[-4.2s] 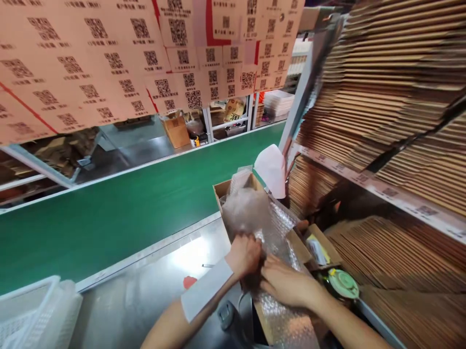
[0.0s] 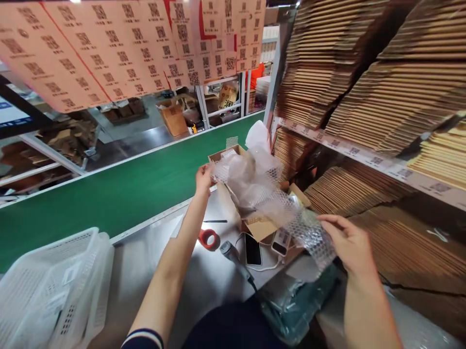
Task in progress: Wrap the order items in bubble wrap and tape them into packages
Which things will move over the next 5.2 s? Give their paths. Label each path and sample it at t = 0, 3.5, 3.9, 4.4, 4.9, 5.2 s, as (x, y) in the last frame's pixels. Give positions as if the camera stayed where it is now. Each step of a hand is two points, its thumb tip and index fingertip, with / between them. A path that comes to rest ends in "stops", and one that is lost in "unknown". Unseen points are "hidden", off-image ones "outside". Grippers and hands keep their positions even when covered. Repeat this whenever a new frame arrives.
clear bubble wrap strip: (271, 202) (149, 312) (173, 317) (180, 307) (170, 298) (171, 295)
left hand: (212, 166)/(209, 165) (145, 272)/(145, 258) (157, 271)/(160, 262) (168, 289)/(166, 275) (160, 303)/(161, 288) (164, 316)/(162, 308)

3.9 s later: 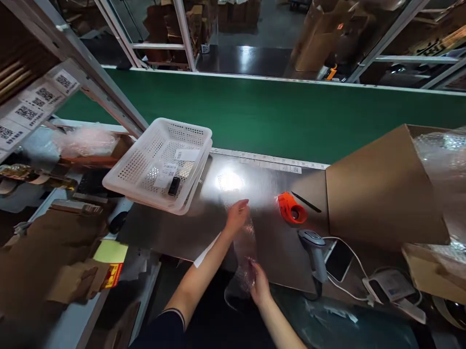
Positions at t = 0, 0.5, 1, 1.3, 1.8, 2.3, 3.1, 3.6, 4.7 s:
clear bubble wrap strip: (244, 252) (242, 244) (235, 230) (236, 229) (233, 222) (232, 223) (235, 226) (234, 221) (233, 221)
small black product box: (174, 186) (174, 186) (174, 186) (174, 186) (174, 186) (170, 159) (241, 191) (240, 188) (238, 202)
left hand: (242, 207)/(245, 200) (237, 223)/(238, 211) (228, 227)/(231, 217) (228, 238)/(227, 231) (191, 206)/(194, 203) (180, 168)/(177, 164) (239, 191)/(242, 185) (237, 190)/(236, 182) (234, 201)/(237, 199)
right hand: (250, 260)/(248, 262) (257, 253)/(255, 248) (239, 209)/(236, 200) (239, 209)/(236, 200) (238, 208)/(236, 199) (237, 208)/(235, 200) (239, 209)/(237, 202) (241, 190)/(245, 184) (240, 202)/(237, 201)

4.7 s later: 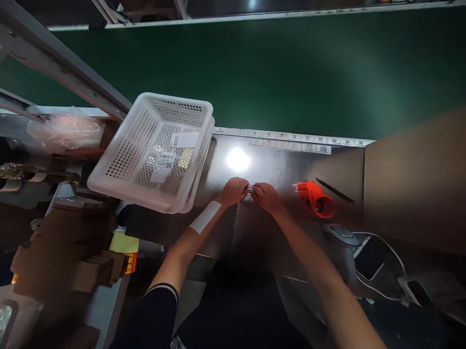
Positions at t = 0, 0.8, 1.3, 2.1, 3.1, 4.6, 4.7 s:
clear bubble wrap strip: (245, 213) (248, 213) (241, 228) (244, 231) (245, 222) (238, 226) (240, 223)
left hand: (246, 191)/(250, 188) (242, 214)/(246, 205) unknown
right hand: (253, 191)/(250, 190) (252, 209)/(248, 201) (246, 230)/(241, 217) (247, 231)/(248, 224) (255, 215)/(256, 205) (241, 231)/(243, 216) (238, 241)/(237, 226)

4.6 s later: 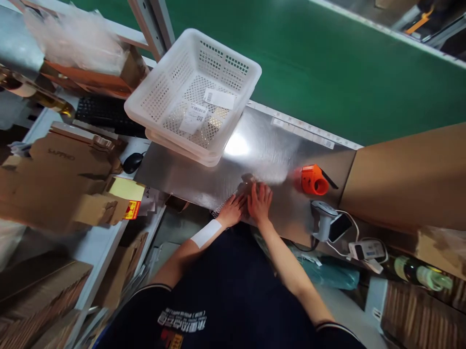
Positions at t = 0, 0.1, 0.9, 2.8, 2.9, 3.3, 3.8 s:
clear bubble wrap strip: (247, 192) (249, 190) (241, 200) hidden hidden hidden (284, 199)
left hand: (244, 213)/(249, 203) (243, 213)/(248, 203) (227, 212)/(233, 204) unknown
right hand: (250, 196)/(253, 184) (246, 203)/(246, 192) (258, 190)/(257, 183) unknown

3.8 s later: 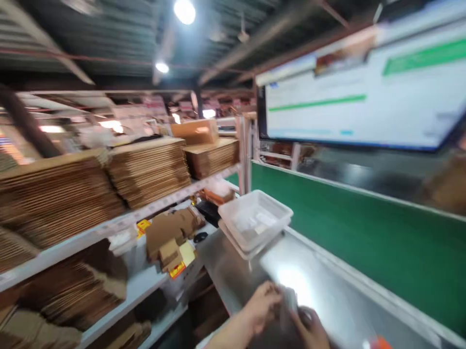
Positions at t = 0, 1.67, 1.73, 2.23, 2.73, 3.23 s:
clear bubble wrap strip: (288, 305) (295, 333) (294, 332) (293, 331) (283, 334) outside
orange tape dispenser: (380, 343) outside outside outside outside outside
left hand: (285, 300)/(279, 292) (298, 301)/(306, 325) (299, 306)/(306, 328) (306, 320)/(312, 324) (301, 317)/(307, 322) outside/(321, 331)
right hand: (289, 300)/(294, 309) outside outside outside outside outside

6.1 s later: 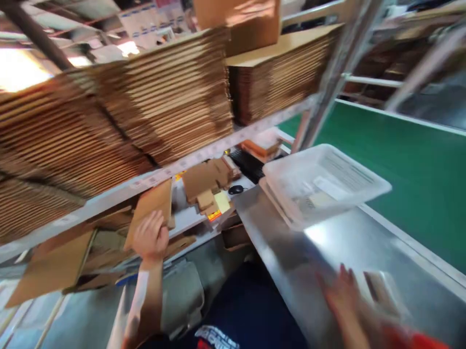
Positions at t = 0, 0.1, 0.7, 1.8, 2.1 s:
small brown folding carton: (151, 211) (228, 223) (357, 331) (354, 333) (340, 332)
left hand: (168, 224)/(167, 218) (219, 249)/(221, 244) (348, 295)/(336, 273) (340, 308)/(340, 294) (333, 325)/(334, 298)

